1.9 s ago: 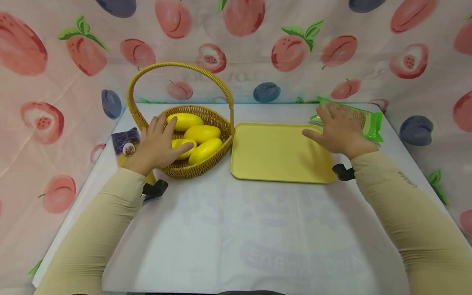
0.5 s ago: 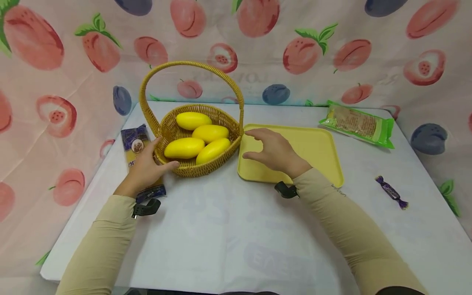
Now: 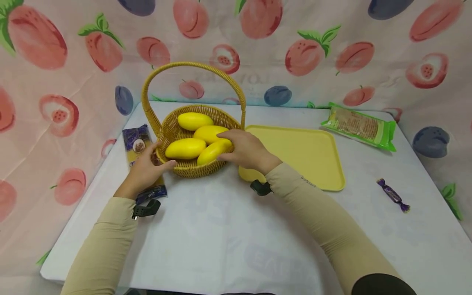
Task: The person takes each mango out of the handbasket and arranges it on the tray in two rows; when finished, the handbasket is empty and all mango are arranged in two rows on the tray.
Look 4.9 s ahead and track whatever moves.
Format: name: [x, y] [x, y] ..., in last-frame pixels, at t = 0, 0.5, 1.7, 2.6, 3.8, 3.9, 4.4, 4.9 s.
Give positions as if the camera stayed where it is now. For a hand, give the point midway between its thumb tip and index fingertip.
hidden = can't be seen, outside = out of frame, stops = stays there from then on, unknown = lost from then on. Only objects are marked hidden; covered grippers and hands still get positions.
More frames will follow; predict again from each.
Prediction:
yellow mango: [214, 152] [214, 152] [209, 154] [207, 148] [241, 148] [245, 147] [261, 143] [270, 140]
right hand: [219, 147] [209, 145] [207, 152] [207, 145] [241, 146] [246, 146] [263, 142] [272, 138]

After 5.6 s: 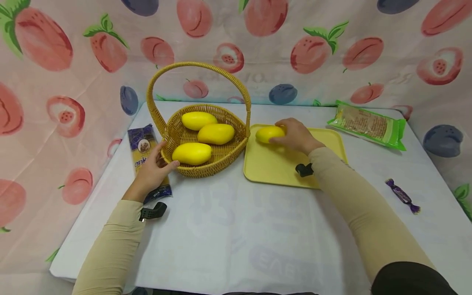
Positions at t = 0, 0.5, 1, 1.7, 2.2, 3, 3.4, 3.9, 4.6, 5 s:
right hand: [274, 133] [274, 133] [269, 128] [268, 127] [267, 126] [275, 127] [272, 132] [253, 142] [217, 147] [207, 147]

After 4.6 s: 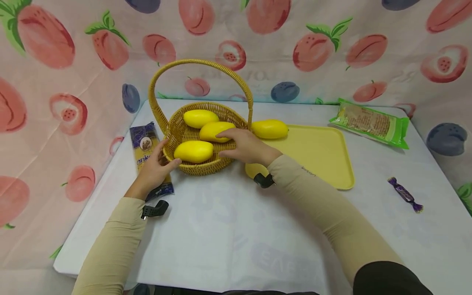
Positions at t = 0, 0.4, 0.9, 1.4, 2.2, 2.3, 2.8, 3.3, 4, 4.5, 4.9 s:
yellow mango: [194, 152] [194, 152] [194, 151] [194, 152] [195, 146] [195, 145] [202, 139] [224, 138] [262, 149] [274, 161] [271, 164]
right hand: [219, 146] [209, 145] [199, 146] [199, 148] [202, 143] [203, 142] [211, 137] [234, 139] [273, 151] [284, 161] [281, 164]

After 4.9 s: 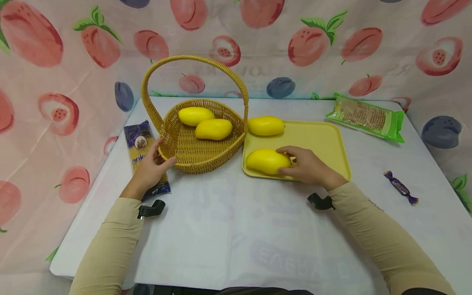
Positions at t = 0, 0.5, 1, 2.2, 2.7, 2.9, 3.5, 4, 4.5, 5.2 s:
yellow mango: [214, 129] [214, 129] [214, 129] [214, 129] [214, 129] [214, 129] [209, 130] [208, 129] [205, 134] [202, 137]
right hand: [278, 161] [276, 163] [274, 163] [246, 146] [214, 139] [209, 137] [208, 130] [209, 130] [208, 133] [206, 135]

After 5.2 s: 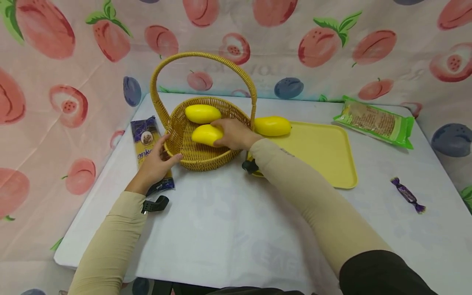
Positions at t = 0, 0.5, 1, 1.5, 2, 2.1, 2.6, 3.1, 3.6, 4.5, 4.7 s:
yellow mango: [209, 135] [205, 133] [211, 140] [230, 145] [265, 144] [272, 144] [310, 140] [319, 141] [322, 137] [325, 129] [325, 128]
right hand: [213, 134] [210, 132] [216, 139] [235, 144] [269, 144] [276, 144] [314, 141] [324, 141] [326, 136] [329, 127] [330, 126]

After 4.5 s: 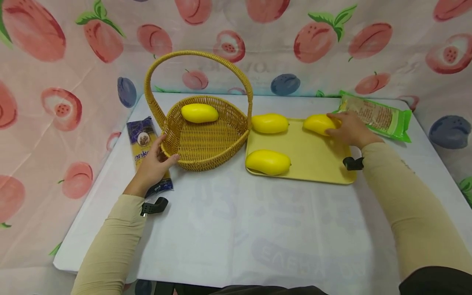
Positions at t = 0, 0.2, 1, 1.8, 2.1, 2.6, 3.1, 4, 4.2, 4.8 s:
right hand: [326, 123] [327, 122] [330, 121] [297, 132] [269, 138] [230, 137] [212, 131] [200, 113] [200, 112] [199, 107]

